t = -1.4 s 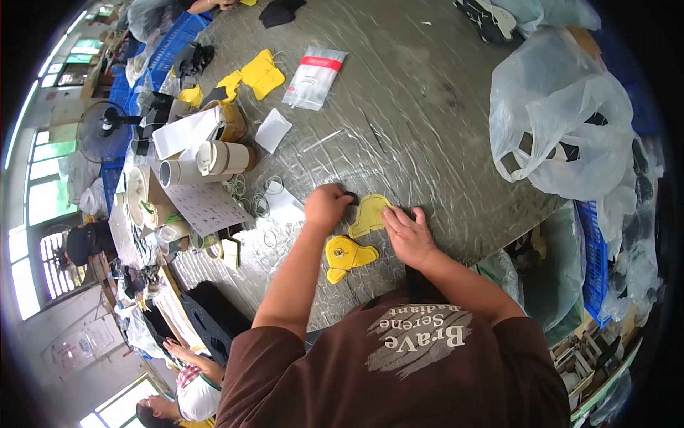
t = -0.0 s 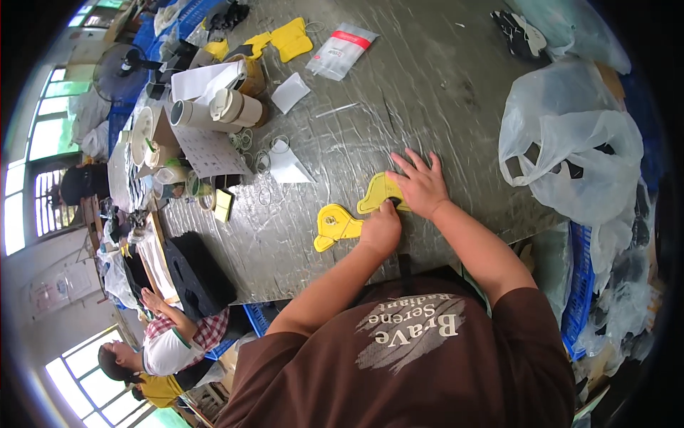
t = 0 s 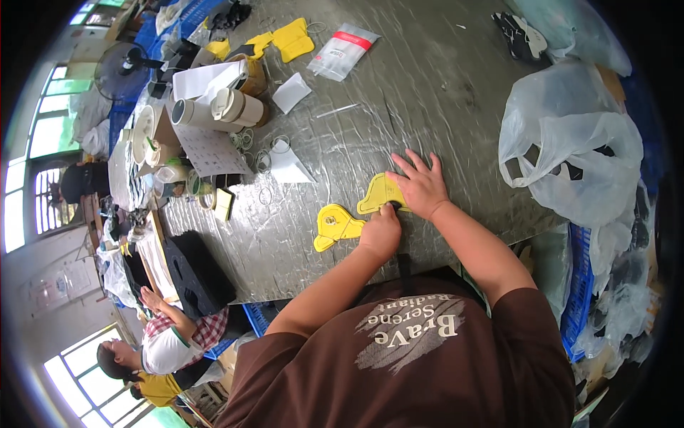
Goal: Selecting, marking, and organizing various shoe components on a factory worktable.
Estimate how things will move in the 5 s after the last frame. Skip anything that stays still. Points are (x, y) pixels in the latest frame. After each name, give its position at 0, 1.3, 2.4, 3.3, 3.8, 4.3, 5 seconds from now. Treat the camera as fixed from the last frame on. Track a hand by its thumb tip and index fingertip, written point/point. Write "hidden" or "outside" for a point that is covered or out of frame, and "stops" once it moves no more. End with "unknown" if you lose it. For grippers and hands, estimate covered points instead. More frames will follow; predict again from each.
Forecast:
stack of yellow templates: (336, 226) (336, 226) (362, 220) (374, 195) (402, 168) (389, 174) (396, 187)
curved black fabric piece: (394, 204) (385, 213) (286, 255) stops
small twisted white rubber band: hidden hidden (347, 226) (364, 203) hidden hidden (358, 146)
left hand: (388, 226)/(385, 208) (379, 231)/(376, 210) (354, 227)/(346, 217) (359, 201)/(364, 203) (364, 210)/(366, 212) (356, 191)/(352, 182) (381, 193)/(381, 183)
right hand: (401, 186)/(390, 175) (398, 191)/(390, 175) (396, 177)/(396, 173) (383, 197)/(388, 184) (410, 172)/(407, 161) (407, 176)/(407, 165) (399, 191)/(401, 183)

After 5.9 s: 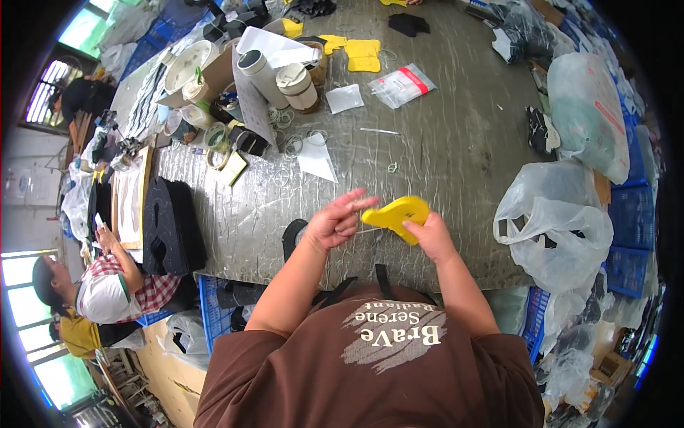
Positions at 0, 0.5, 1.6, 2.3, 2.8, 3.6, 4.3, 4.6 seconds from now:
stack of yellow templates: (401, 215) (425, 195) (389, 212) (371, 201) (348, 96) (325, 80) stops
curved black fabric piece: (291, 236) (291, 236) (291, 236) (291, 236) (293, 233) (297, 229) (293, 194) (383, 208)
pointed translucent white sheet: (316, 159) (316, 159) (316, 159) (316, 159) (316, 159) (316, 155) (313, 123) (313, 124)
left hand: (358, 210)/(370, 194) (344, 212)/(356, 195) (373, 200)/(377, 192) (351, 209)/(348, 199) (315, 190)/(311, 182) (304, 241)/(287, 231) (292, 198)/(291, 199) (365, 216)/(366, 214)
right hand: (405, 224)/(403, 208) (428, 204)/(421, 191) (401, 223)/(403, 213) (384, 214)/(381, 208) (365, 112)/(367, 102) (336, 184)/(338, 176) (342, 139)/(336, 125) (394, 238)/(391, 224)

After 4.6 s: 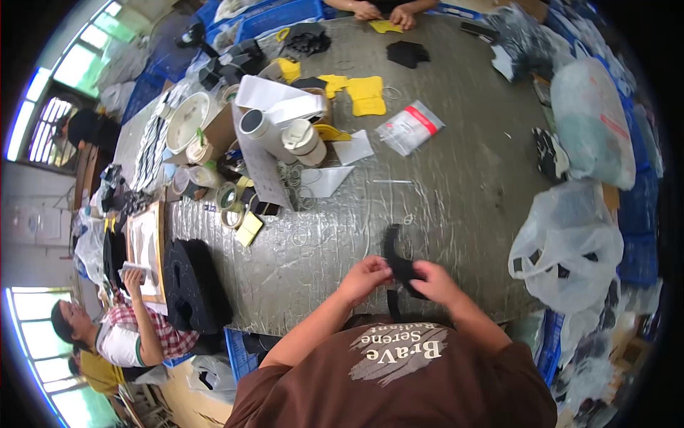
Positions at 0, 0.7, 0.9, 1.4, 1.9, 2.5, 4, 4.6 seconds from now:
pointed translucent white sheet: (324, 181) (324, 181) (324, 181) (324, 180) (351, 204) stops
thin white marking pen: (392, 182) (399, 195) (433, 246) (415, 252) (420, 254) (415, 249) (406, 238) (405, 239)
cream travel cup: (308, 148) (308, 148) (308, 148) (308, 148) (308, 148) (308, 148) (323, 157) (334, 152)
cream cup lid: (298, 135) (298, 135) (298, 135) (298, 135) (298, 135) (298, 135) (318, 143) (324, 141)
left hand: (383, 270)/(384, 267) (391, 202)/(385, 199) (420, 252)/(418, 249) (336, 206)/(326, 192) (355, 234)/(349, 216) (295, 215)/(286, 207) (348, 161)/(318, 156) (359, 157)/(325, 152)
right hand: (412, 286)/(408, 272) (470, 323)/(475, 311) (446, 279)/(446, 270) (405, 249)/(401, 245) (412, 248)/(416, 240) (411, 249)/(412, 238) stops

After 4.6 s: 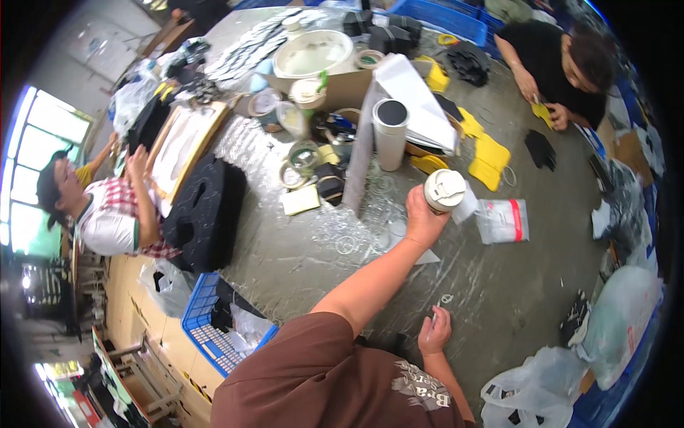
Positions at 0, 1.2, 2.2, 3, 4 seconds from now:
thin white marking pen: (436, 315) hidden (414, 288) (410, 295) (410, 289)
cream travel cup: (441, 199) (414, 176) stops
cream cup lid: (446, 187) (420, 164) stops
pale yellow note pad: hidden (310, 198) (304, 226) stops
small banded black bundle: (329, 184) (329, 184) (329, 184) (316, 196) (289, 194)
left hand: (450, 212)/(426, 185) (316, 217)/(307, 201) (304, 195)/(303, 187) (316, 216)/(310, 182) (361, 198)/(367, 178)
right hand: (427, 319)/(435, 309) (446, 316)/(451, 304) (396, 307)/(401, 287) (391, 310)/(398, 291) (390, 307)/(397, 289)

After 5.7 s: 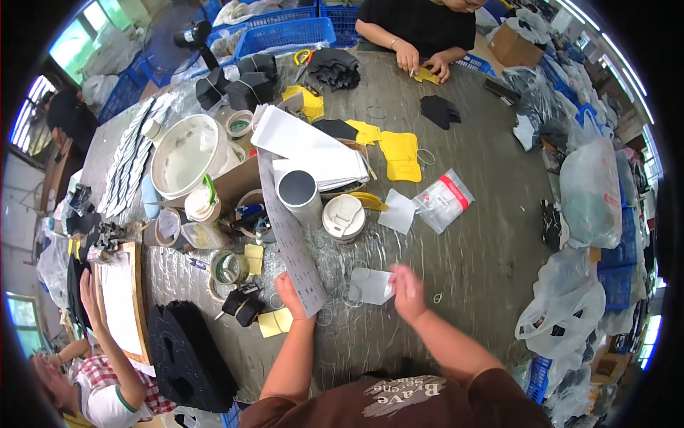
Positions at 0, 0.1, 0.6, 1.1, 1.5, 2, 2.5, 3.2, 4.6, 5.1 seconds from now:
thin white marking pen: (406, 287) (414, 239) (414, 259) (414, 285) (412, 310) (414, 356) (413, 364) (406, 366) (418, 225) (418, 225)
cardboard sheet with handwriting: (291, 241) (288, 242) (286, 278) (290, 267) (296, 259) stops
left hand: (290, 277)/(292, 275) (289, 277)/(289, 276) (297, 296)/(293, 294) (295, 290)/(291, 287) (356, 340)/(354, 334) (382, 367)/(384, 366) (364, 362)/(371, 360) (359, 364)/(366, 362) (351, 354)/(357, 361) outside
right hand: (395, 277)/(390, 270) (403, 224)/(401, 222) (395, 121)/(402, 120) (400, 150)/(402, 150) (393, 320)/(400, 314) (404, 357)/(397, 359) (435, 350)/(402, 368) (428, 353)/(396, 370) (435, 267)/(427, 262) unknown

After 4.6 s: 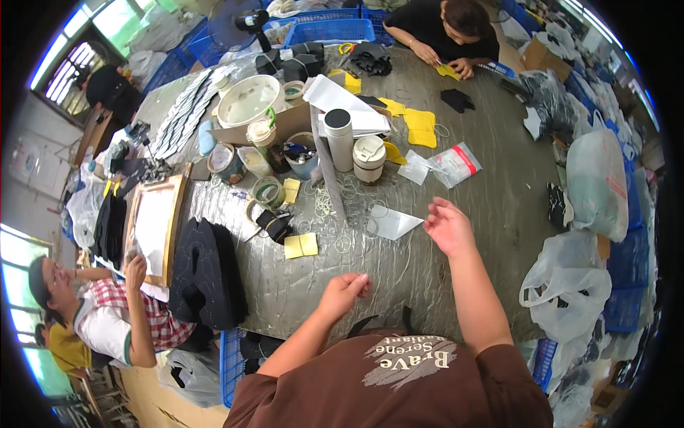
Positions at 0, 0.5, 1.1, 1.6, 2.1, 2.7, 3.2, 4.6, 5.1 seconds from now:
cream travel cup: (369, 166) (369, 166) (369, 166) (369, 166) (369, 166) (369, 172) (432, 290) (466, 359) (510, 415)
cream cup lid: (369, 150) (369, 150) (369, 150) (369, 150) (369, 150) (371, 159) (459, 289) (507, 408) (553, 371)
left hand: (364, 278)/(368, 287) (376, 296)/(371, 297) (383, 301)/(378, 300) (386, 274)/(381, 267) (383, 197)/(354, 180) (380, 185)/(358, 169) (423, 292)/(413, 266) (449, 343)/(453, 307) (460, 386)/(483, 328)
right hand: (441, 203)/(435, 200) outside outside (518, 382)/(527, 358) (589, 341)/(611, 308) (465, 319)/(465, 296) (413, 286)/(424, 252) (473, 352)/(457, 338) (541, 348)/(535, 296)

